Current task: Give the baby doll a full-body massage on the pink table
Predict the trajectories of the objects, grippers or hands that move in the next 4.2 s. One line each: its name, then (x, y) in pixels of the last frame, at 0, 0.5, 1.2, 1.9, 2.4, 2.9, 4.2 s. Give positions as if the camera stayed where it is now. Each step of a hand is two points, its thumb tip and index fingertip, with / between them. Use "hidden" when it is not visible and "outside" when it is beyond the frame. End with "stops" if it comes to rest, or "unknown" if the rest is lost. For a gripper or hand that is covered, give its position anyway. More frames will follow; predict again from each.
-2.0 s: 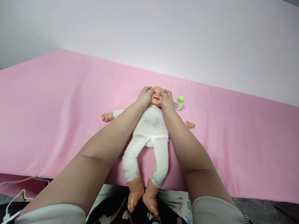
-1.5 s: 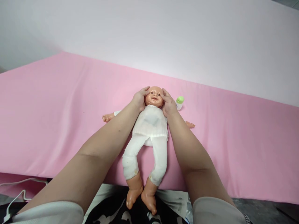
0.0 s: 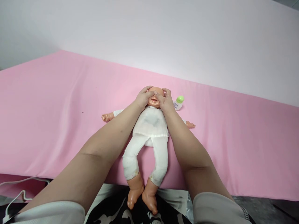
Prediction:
left hand: (156, 93)/(154, 87) (150, 91)/(152, 87) (153, 97)/(151, 95) (156, 101)/(154, 95) (153, 96)/(152, 93) (156, 99)/(154, 96) (158, 101)/(154, 95)
right hand: (156, 93)/(161, 89) (162, 94)/(162, 89) (154, 103)/(165, 92) (156, 101)/(166, 92) (160, 98)/(166, 92) (159, 99)/(166, 93) (156, 101)/(165, 92)

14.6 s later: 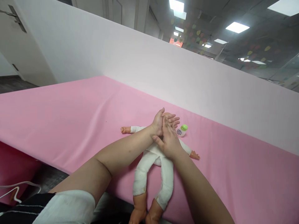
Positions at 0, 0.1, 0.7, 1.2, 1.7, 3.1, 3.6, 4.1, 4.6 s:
left hand: (164, 108)/(176, 114) (164, 107)/(175, 113) (162, 109)/(166, 112) (158, 131)/(159, 130) (158, 131)/(159, 129) (157, 131)/(162, 130) (155, 129)/(158, 129) (157, 130)/(159, 130) (165, 166)/(175, 152)
right hand: (152, 135)/(162, 117) (153, 133)/(163, 117) (154, 137)/(155, 125) (162, 152)/(158, 143) (153, 168)/(150, 148) (173, 141)/(168, 132) (147, 178)/(143, 155) (168, 139)/(166, 131) (173, 137)/(170, 137)

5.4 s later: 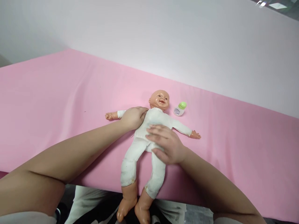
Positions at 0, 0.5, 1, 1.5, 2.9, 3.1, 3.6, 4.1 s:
left hand: (146, 112)/(149, 111) (146, 113)/(150, 111) (153, 129)/(159, 124) (160, 147)/(168, 134) (144, 114)/(147, 112) (140, 117)/(143, 113) (130, 117)/(132, 108) (127, 109)/(121, 105)
right hand: (152, 151)/(144, 139) (149, 145)/(146, 126) (172, 123)/(166, 118) (171, 123)/(167, 119) (158, 129)/(161, 114) (166, 130)/(169, 118) (184, 131)/(188, 121) (189, 129)/(192, 123)

